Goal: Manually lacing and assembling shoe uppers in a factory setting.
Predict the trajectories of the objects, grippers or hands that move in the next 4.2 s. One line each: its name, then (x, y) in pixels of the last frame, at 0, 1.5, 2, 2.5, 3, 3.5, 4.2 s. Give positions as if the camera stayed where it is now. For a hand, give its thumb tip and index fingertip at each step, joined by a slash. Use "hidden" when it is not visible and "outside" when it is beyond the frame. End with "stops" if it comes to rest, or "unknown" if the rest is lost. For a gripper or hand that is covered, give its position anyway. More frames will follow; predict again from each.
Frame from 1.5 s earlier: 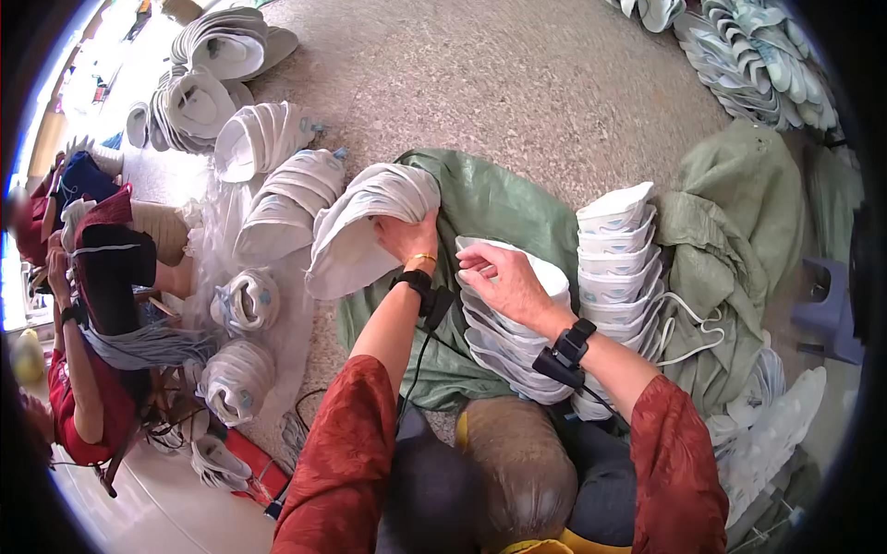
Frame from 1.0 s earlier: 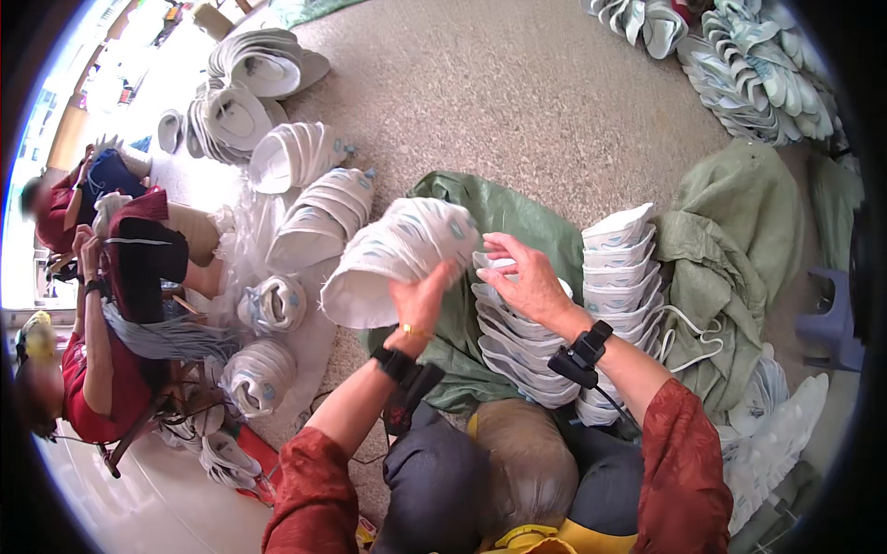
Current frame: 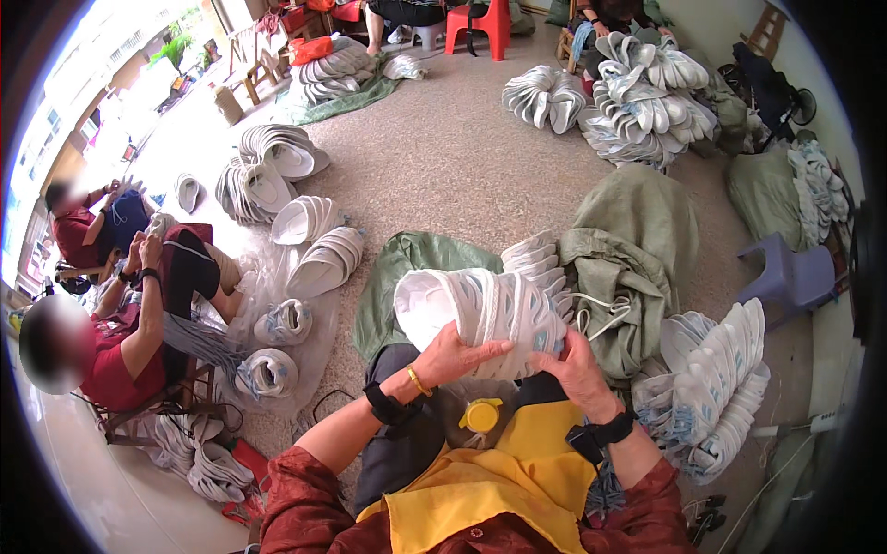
stack of white shoe uppers: (482, 319) (515, 378) (489, 390) (489, 394) (491, 402) (492, 405) (484, 403)
left hand: (506, 346)/(503, 317) (466, 366)/(499, 361) (453, 430)/(451, 429) (464, 427)/(451, 409) (463, 438)/(454, 424) (458, 431)/(451, 421) (448, 424)/(452, 413)
right hand: (531, 352)/(535, 322) (545, 409)/(546, 358) (492, 454)/(480, 434) (494, 459)/(475, 439) (486, 472)/(476, 455) (508, 348)/(515, 317) (509, 432)/(485, 413)

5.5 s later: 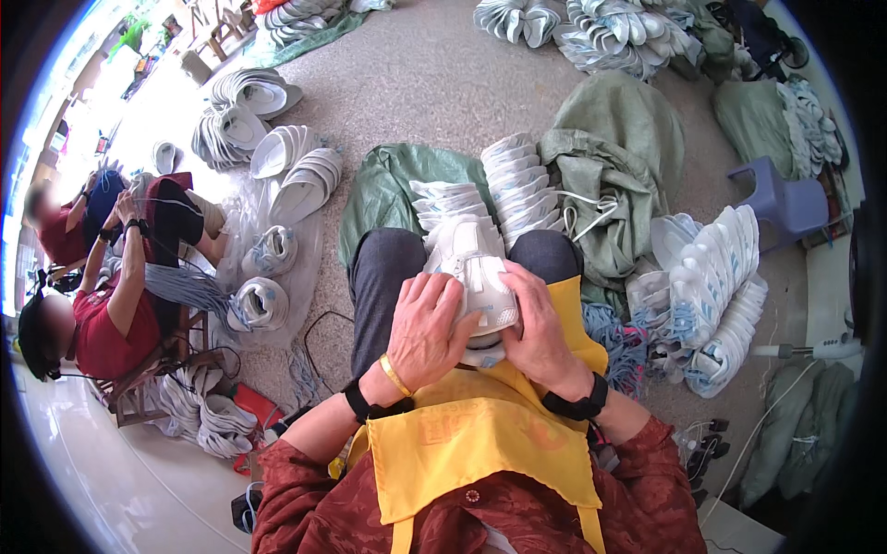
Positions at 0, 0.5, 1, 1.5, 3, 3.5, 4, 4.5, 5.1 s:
left hand: (470, 319)/(460, 295) (490, 329)/(492, 303) (487, 333)/(499, 314) (493, 344)/(494, 307) (443, 317)/(446, 295) (441, 316)/(442, 297) (437, 316)/(435, 297) stops
right hand: (506, 319)/(499, 278) (519, 301)/(523, 286) (527, 294)/(532, 285) (504, 328)/(506, 309) (492, 331)/(496, 306) (529, 344)/(529, 325) (579, 422)/(583, 426) (589, 330)/(589, 338) (602, 332)/(597, 334)

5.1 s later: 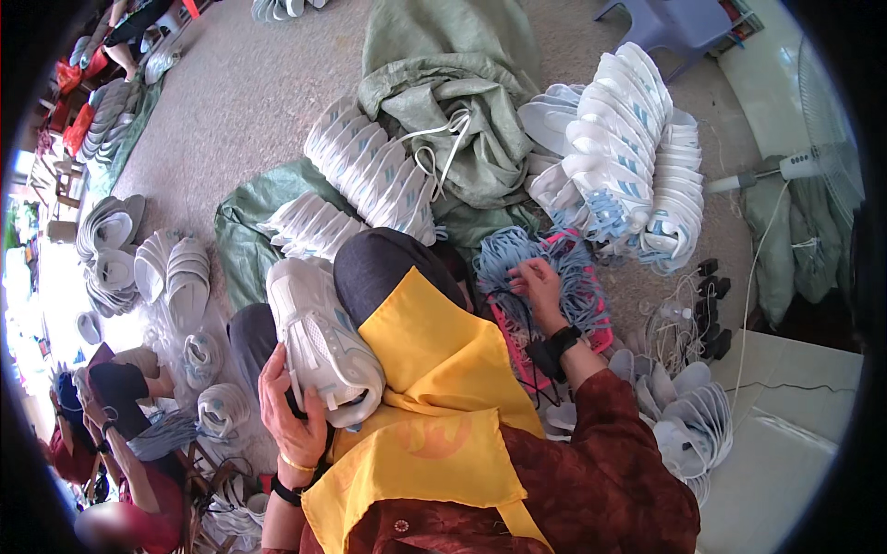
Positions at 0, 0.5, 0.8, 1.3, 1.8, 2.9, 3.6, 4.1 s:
stack of white shoe uppers: (324, 341) (324, 343) (308, 354) (308, 354) (308, 354) (308, 354) (308, 354) (313, 344)
light blue shoelace: (516, 274) (404, 267) (390, 309) (396, 326) (242, 398) (371, 328) (327, 368) (389, 305)
left hand: (306, 388)/(291, 377) (296, 383)/(282, 373) (343, 402)/(324, 376) (326, 439)/(301, 387) (264, 448)/(300, 448) (329, 387)/(338, 399) (318, 379)/(298, 379) (323, 370)/(306, 370)
right hand: (523, 262)/(520, 266) (406, 279)/(399, 273) (341, 404)/(320, 372) (298, 452)/(284, 437) (203, 354)/(187, 361) (413, 274)/(399, 251) (348, 361)/(343, 354) (351, 364)/(350, 360)

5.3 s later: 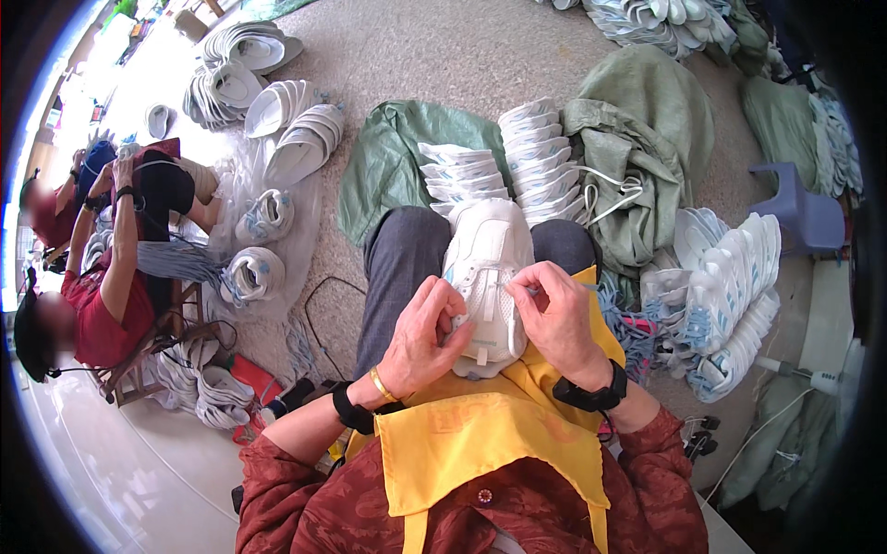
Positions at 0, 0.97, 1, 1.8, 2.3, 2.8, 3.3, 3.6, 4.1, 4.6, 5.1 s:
light blue shoelace: (534, 289) (504, 277) (500, 277) (513, 275) (476, 269) (477, 269) (476, 268) (473, 269) (464, 270) (467, 271) (472, 270)
left hand: (468, 324)/(455, 314) (469, 321)/(455, 313) (469, 320)/(456, 312) (472, 272)/(469, 266) (386, 266)/(380, 263) (379, 258)/(379, 251) (297, 232)/(296, 233) (175, 221)/(175, 220) (134, 212)/(135, 216) (147, 214)/(148, 215) (150, 211)/(149, 214)
right hand: (512, 286)/(522, 283) (500, 274)/(506, 277) (498, 273)/(504, 276) (513, 278)/(522, 267) (545, 274)/(542, 261) (563, 277)/(560, 263) (643, 280)/(639, 269) (680, 287)/(675, 278) (576, 291)/(579, 268) (589, 271)/(591, 267) (652, 287)/(648, 282)

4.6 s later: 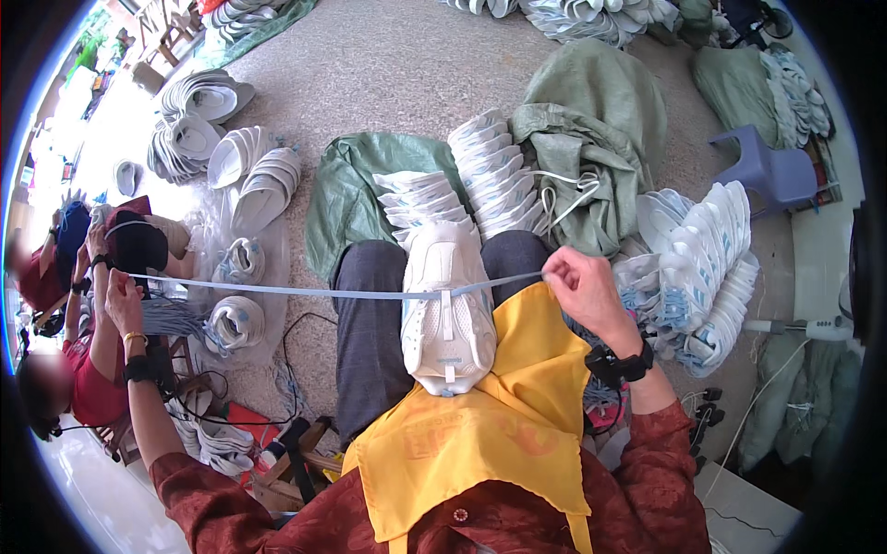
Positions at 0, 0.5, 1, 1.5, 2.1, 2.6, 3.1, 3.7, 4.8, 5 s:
light blue shoelace: (430, 295) (434, 294) (444, 293) (442, 291) (448, 294) (442, 296) (454, 307) (446, 300) stops
left hand: (126, 275)/(127, 276) (128, 272)/(128, 275) (131, 262)/(130, 260) (133, 262)/(133, 262) (136, 266)/(135, 264) (96, 266)/(97, 267) (57, 266)/(58, 265) (78, 207)/(78, 208) (397, 311)/(391, 309) (404, 303)/(396, 303)
right hand: (549, 276)/(551, 271) (620, 278)/(615, 274) (702, 235)/(705, 216) (681, 256)/(676, 251) (746, 249)/(745, 234) (769, 266)/(765, 256) (791, 290)/(788, 282) (796, 265)/(792, 272) (492, 286)/(482, 262) (483, 275)/(472, 245)

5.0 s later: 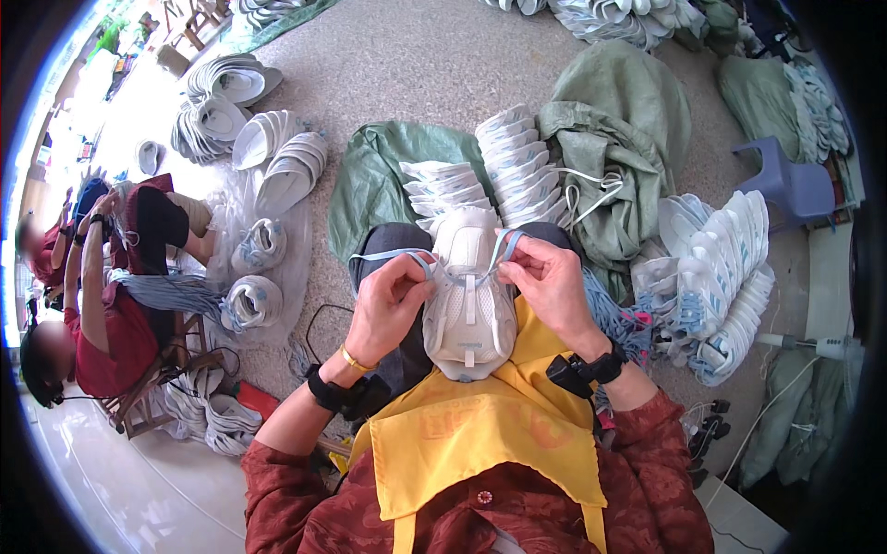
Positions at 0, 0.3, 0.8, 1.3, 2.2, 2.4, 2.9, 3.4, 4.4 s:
light blue shoelace: (470, 281) (470, 281) (471, 281) (471, 280) (471, 279) (472, 279) (475, 278) (481, 279) (434, 250)
left hand: (428, 286)/(421, 286) (431, 286)/(428, 284) (440, 263)/(436, 266) (445, 267)/(437, 264) (448, 273)/(442, 265) (444, 273)/(441, 267) (477, 284)/(456, 251) (476, 284)/(460, 255) (490, 295)/(499, 272)
right hand: (507, 264)/(498, 234) (502, 268)/(496, 249) (499, 267)/(493, 255) (500, 265)/(494, 256) (496, 264)/(497, 259) (497, 267)/(499, 259) (493, 291)/(490, 263) (505, 281)/(499, 272) (503, 280)/(506, 272)

